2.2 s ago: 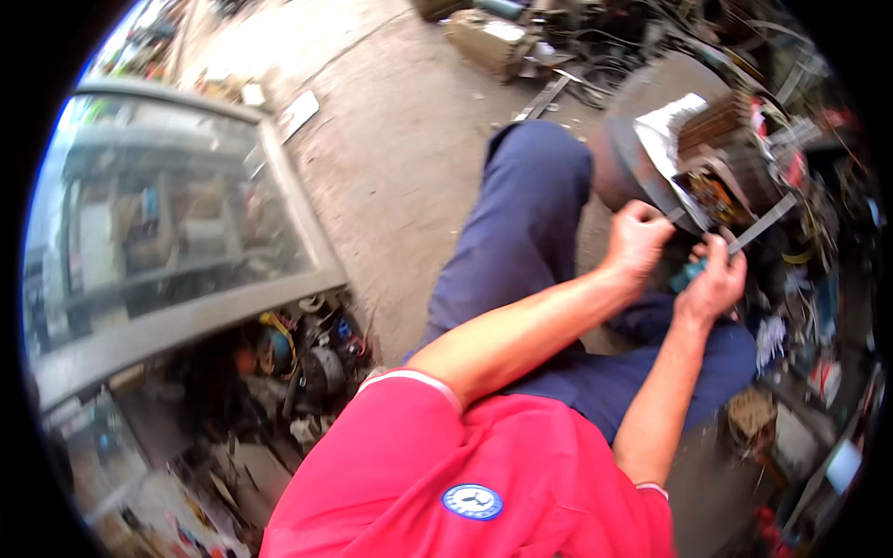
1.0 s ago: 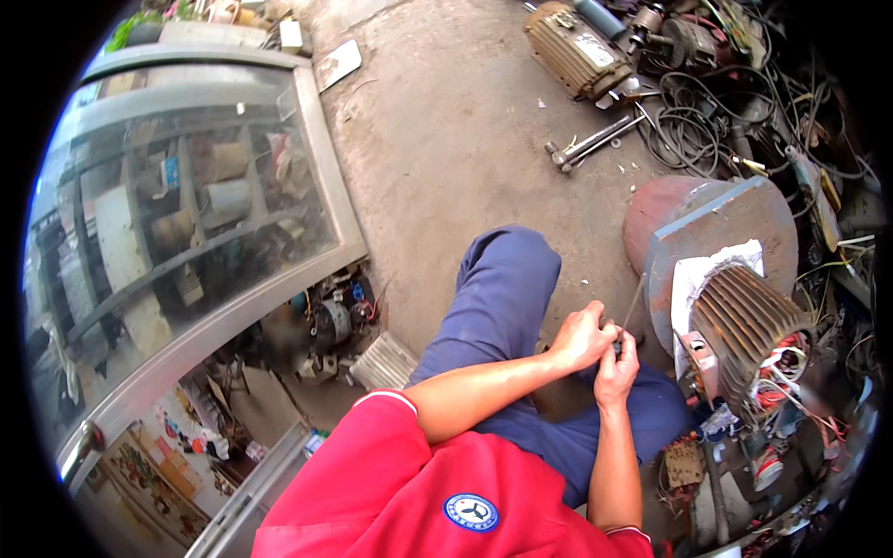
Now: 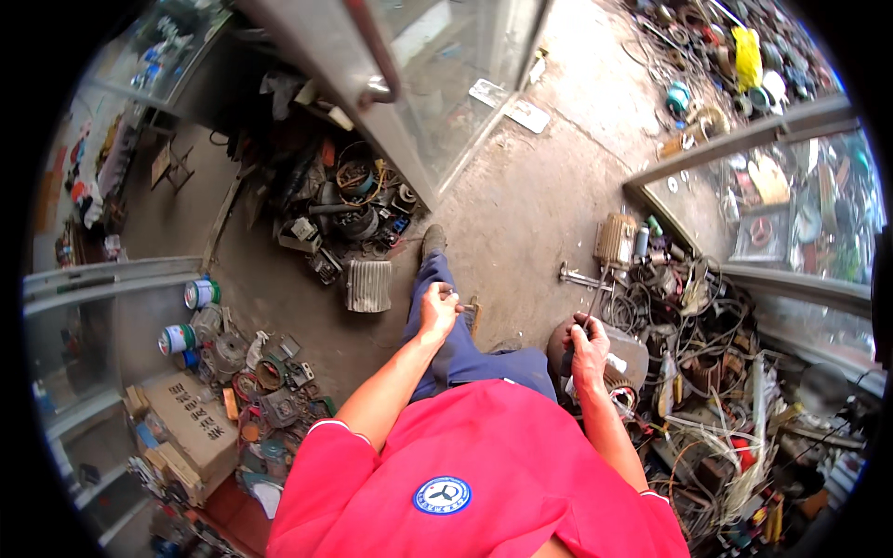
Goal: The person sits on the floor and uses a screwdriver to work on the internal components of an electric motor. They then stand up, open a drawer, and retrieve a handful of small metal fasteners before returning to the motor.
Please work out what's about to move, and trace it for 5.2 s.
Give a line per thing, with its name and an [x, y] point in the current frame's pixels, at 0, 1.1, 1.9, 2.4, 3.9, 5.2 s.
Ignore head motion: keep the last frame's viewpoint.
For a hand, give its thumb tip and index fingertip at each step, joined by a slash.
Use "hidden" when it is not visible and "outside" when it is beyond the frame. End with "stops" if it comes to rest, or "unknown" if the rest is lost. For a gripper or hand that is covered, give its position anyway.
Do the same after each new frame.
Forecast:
teal-handled screwdriver: [585, 325] hidden [479, 105] [473, 103] [482, 109] [474, 105]
a few small screws: hidden [303, 106] [278, 57] [293, 42] hidden [305, 25]
left hand: [455, 294]/[452, 288] [312, 97]/[310, 102] [275, 61]/[275, 60] [290, 48]/[290, 42] [356, 45]/[359, 50] [291, 22]/[322, 15]
right hand: [574, 326]/[575, 317] [482, 111]/[481, 121] [462, 113]/[464, 121] [455, 106]/[458, 117] [466, 116]/[465, 124] [456, 108]/[460, 120]

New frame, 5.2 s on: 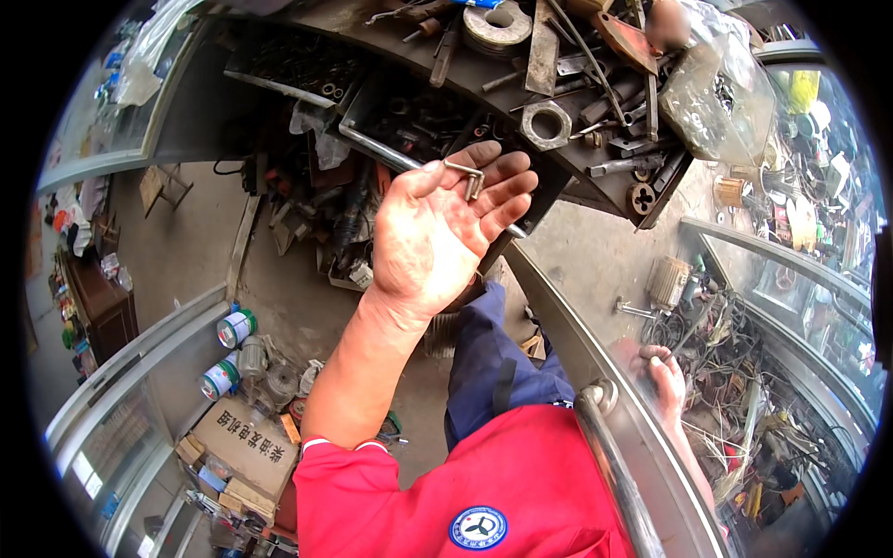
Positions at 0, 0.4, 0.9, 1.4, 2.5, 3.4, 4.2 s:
a few small screws: [470, 179] [465, 182] [504, 165] hidden hidden hidden hidden
left hand: [434, 162]/[498, 146] [440, 169]/[491, 148] [502, 170]/[514, 128] [352, 196]/[363, 167] [427, 163]/[426, 148] [505, 170]/[501, 172] [524, 165]/[524, 161]

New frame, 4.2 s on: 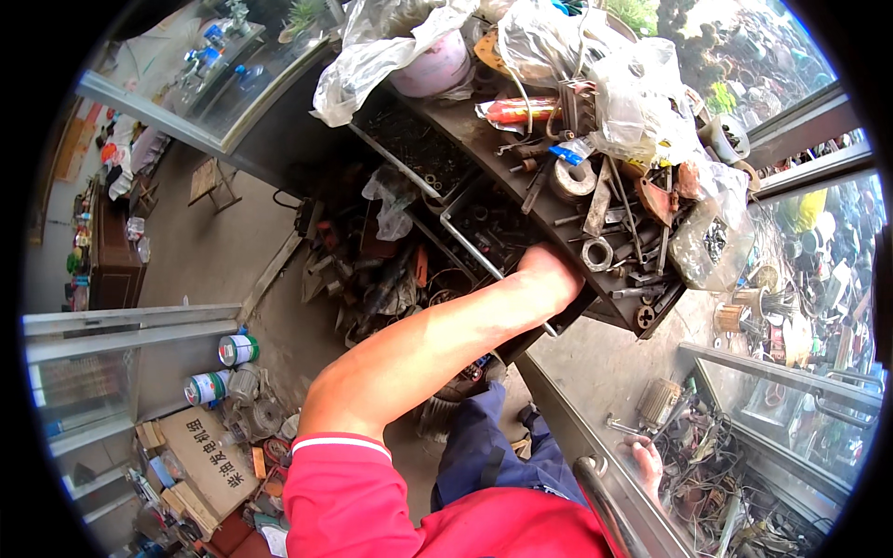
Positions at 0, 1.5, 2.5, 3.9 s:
left hand: [560, 281]/[560, 278] [501, 381]/[509, 375] [488, 472]/[492, 469] [431, 181]/[432, 170]
right hand: [637, 447]/[631, 442] [611, 455]/[608, 451] [498, 476]/[475, 461] [502, 391]/[489, 388]

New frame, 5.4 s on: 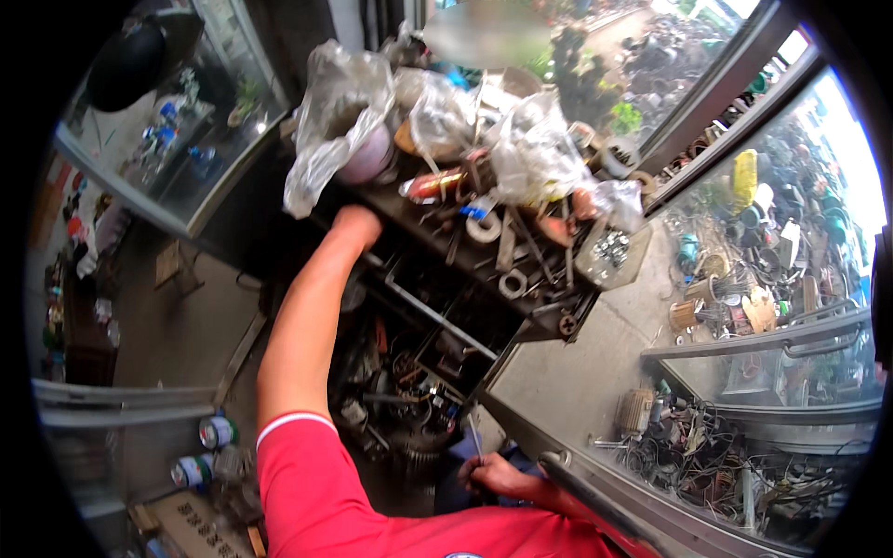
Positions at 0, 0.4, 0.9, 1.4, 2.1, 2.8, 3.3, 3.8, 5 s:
teal-handled screwdriver: [480, 458] [484, 462] [485, 462] [492, 462] [489, 504] [501, 535] [520, 531] [502, 535] [500, 524]
handful of screws and washers: hidden hidden hidden [360, 321] [386, 499] [442, 545] [455, 535] [450, 531] [419, 521]
left hand: [370, 231]/[371, 227] [361, 228]/[358, 227] [366, 220]/[361, 221] [342, 306]/[353, 303] [359, 488]/[370, 464] [419, 545]/[427, 509] [429, 534]/[439, 496] [423, 529]/[438, 488] [391, 515]/[402, 482]
right hand: [472, 477]/[460, 478] [477, 479]/[464, 481] [479, 478]/[465, 480] [481, 477]/[469, 478] [472, 514]/[464, 516] [477, 542]/[455, 528] [497, 538]/[474, 526] [484, 543]/[462, 531] [476, 530]/[458, 518]

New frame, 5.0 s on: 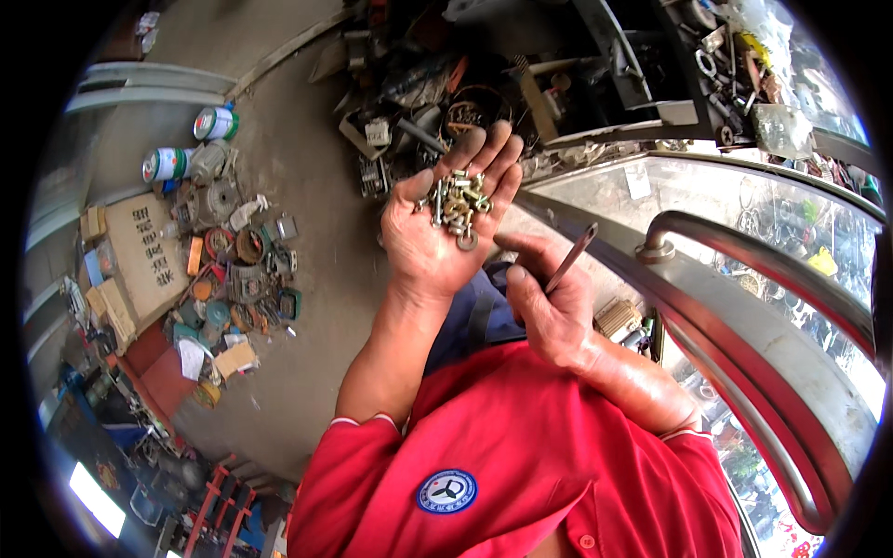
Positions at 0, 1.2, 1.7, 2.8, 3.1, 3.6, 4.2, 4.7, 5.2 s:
teal-handled screwdriver: [554, 282] [577, 230] [573, 233] hidden hidden hidden [560, 238] [554, 243] [552, 241]
handful of nuts and small fasteners: hidden hidden hidden hidden hidden hidden outside outside [522, 43]
left hand: [427, 168]/[480, 128] outside outside outside outside outside outside outside [498, 14]/[532, 14]
right hand: [515, 273]/[502, 241] [559, 217]/[549, 205] [559, 222]/[550, 210] [552, 196]/[540, 192] [551, 198]/[539, 194] [531, 217]/[517, 213] [543, 233]/[533, 228] stops

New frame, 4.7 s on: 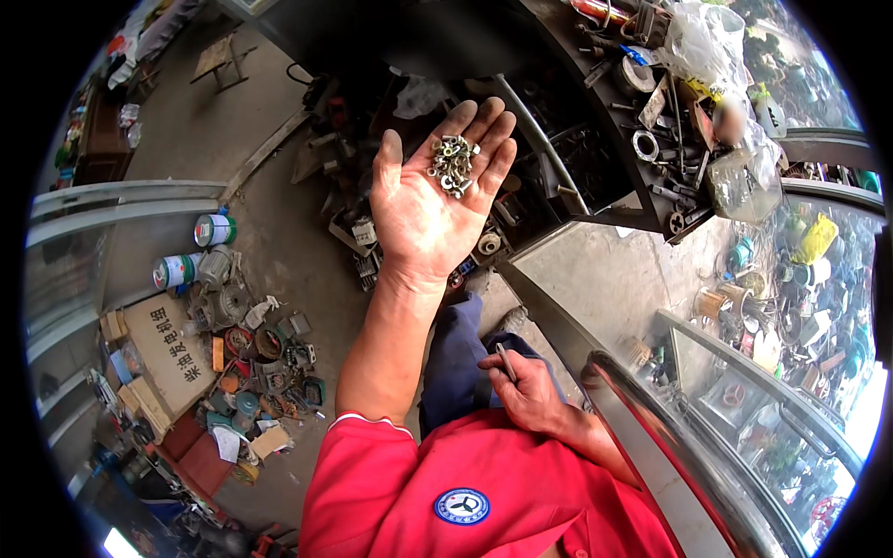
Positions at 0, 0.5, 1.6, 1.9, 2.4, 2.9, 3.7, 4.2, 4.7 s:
teal-handled screwdriver: [511, 374] [509, 372] [495, 397] [541, 410] [603, 425] [632, 457] [577, 501] [552, 503] [534, 495]
handful of nuts and small fasteners: [452, 165] [451, 194] hidden hidden hidden hidden [623, 487] [613, 490] hidden
left hand: [387, 126]/[471, 103] [423, 164]/[455, 156] [452, 171]/[452, 188] [521, 338]/[523, 339] [601, 370]/[602, 397] [637, 426]/[624, 439] [629, 489]/[623, 490] [610, 493]/[609, 496] [588, 475]/[582, 474]
right hand: [495, 370]/[488, 368] [494, 369]/[487, 363] [483, 394]/[473, 384] [498, 461]/[490, 447] [602, 425]/[604, 420] [629, 457]/[637, 454] [585, 498]/[585, 493] [563, 498]/[559, 495] [540, 494]/[538, 492]

